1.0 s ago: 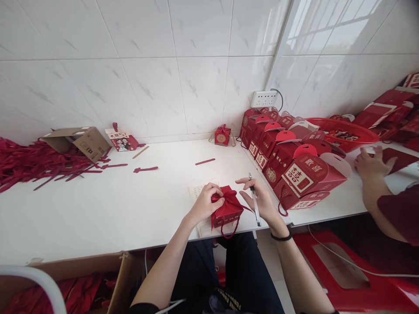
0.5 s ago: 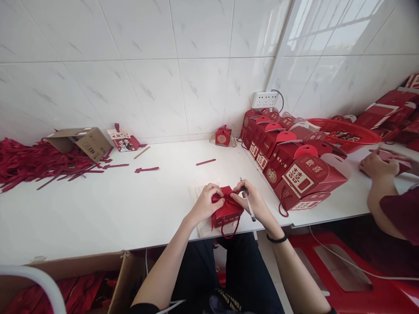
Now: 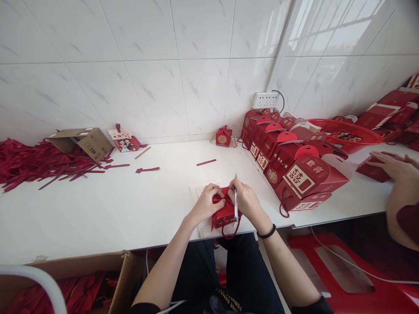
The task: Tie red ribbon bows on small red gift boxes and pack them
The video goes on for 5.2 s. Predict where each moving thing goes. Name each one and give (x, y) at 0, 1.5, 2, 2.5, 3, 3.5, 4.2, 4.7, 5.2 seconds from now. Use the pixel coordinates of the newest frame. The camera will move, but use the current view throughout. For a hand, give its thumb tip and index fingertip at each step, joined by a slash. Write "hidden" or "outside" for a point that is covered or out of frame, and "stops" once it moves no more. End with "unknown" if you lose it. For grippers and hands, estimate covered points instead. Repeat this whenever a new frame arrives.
black and white pen: (236, 199) (252, 199) (252, 200) (251, 201) (251, 201) (252, 201) (251, 201) (252, 202) (253, 207)
left hand: (224, 200)/(224, 200) (216, 203)/(216, 200) (216, 197)/(217, 196) (222, 201)/(216, 207) (224, 203)/(220, 208) (221, 199)/(219, 199) (217, 193)/(215, 206) (216, 196)/(210, 205) (212, 196)/(208, 205)
right hand: (231, 189)/(231, 190) (238, 189)/(242, 191) (238, 189)/(242, 192) (238, 190)/(241, 193) (238, 190)/(241, 193) (238, 190)/(242, 193) (237, 190)/(242, 194) (239, 190)/(242, 194) (241, 194)/(245, 195)

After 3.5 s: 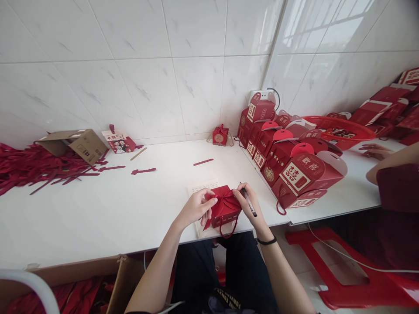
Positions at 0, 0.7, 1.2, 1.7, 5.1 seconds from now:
small red gift box with ribbon bow and cord handle: (223, 206) (223, 206) (223, 205) (222, 205) outside
black and white pen: (248, 200) (248, 200) (249, 201) (250, 206) (250, 215)
left hand: (217, 199)/(216, 199) (213, 193)/(211, 206) (213, 196)/(207, 206) (209, 196)/(205, 205) outside
right hand: (234, 189)/(238, 193) (234, 189)/(238, 193) (235, 190)/(239, 193) (238, 193)/(242, 195) (238, 203)/(245, 207)

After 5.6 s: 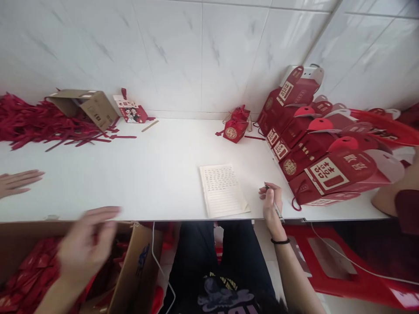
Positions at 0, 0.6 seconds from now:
black and white pen: (274, 202) (254, 190)
left hand: (140, 223)/(149, 216) (250, 245)/(257, 238)
right hand: (270, 188)/(265, 185) (233, 177)/(237, 183)

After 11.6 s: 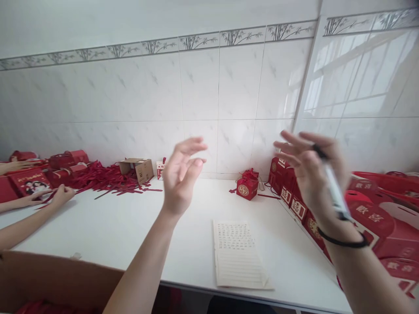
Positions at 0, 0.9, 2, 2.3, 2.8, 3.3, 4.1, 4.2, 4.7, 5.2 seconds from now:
small red gift box with ribbon bow and gold emblem: (247, 187) (247, 187) (231, 204) (228, 199) (238, 204) (235, 205) (237, 203) (237, 203) (237, 202) (232, 203)
black and white pen: (331, 181) (255, 188) (246, 216) (246, 211) (253, 209) (249, 210) (253, 208) (254, 207) (256, 206) (246, 215)
left hand: (206, 163)/(202, 136) (217, 209)/(222, 207) (219, 193)/(223, 191) (221, 198)/(218, 194) (230, 215)/(230, 206) (236, 213)/(223, 213) (230, 204)/(225, 209) (230, 204)/(225, 208) (227, 201)/(223, 208) (230, 206)/(225, 202)
right hand: (325, 151)/(319, 127) (247, 191)/(253, 183) (236, 216)/(240, 204) (239, 208)/(243, 200) (244, 201)/(246, 199) (243, 200)/(249, 206) (246, 199)/(252, 204) (246, 198)/(252, 204) (248, 195)/(252, 203) (236, 208)/(240, 205)

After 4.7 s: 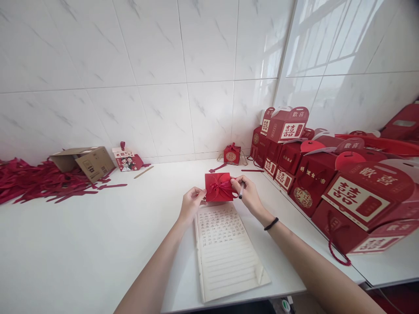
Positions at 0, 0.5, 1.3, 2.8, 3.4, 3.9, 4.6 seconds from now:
black and white pen: (242, 189) (231, 201) (233, 199) (232, 199) (235, 195) (238, 193) (239, 195)
left hand: (207, 190)/(203, 198) (211, 194)/(204, 191) (207, 189)/(204, 194) (199, 191)/(201, 184) (202, 189)/(200, 186) (204, 192)/(198, 186) (208, 191)/(206, 190)
right hand: (232, 178)/(236, 186) (219, 195)/(223, 191) (221, 191)/(225, 190) (221, 193)/(224, 191) (222, 188)/(226, 190) (223, 187)/(228, 189) (225, 184)/(230, 188)

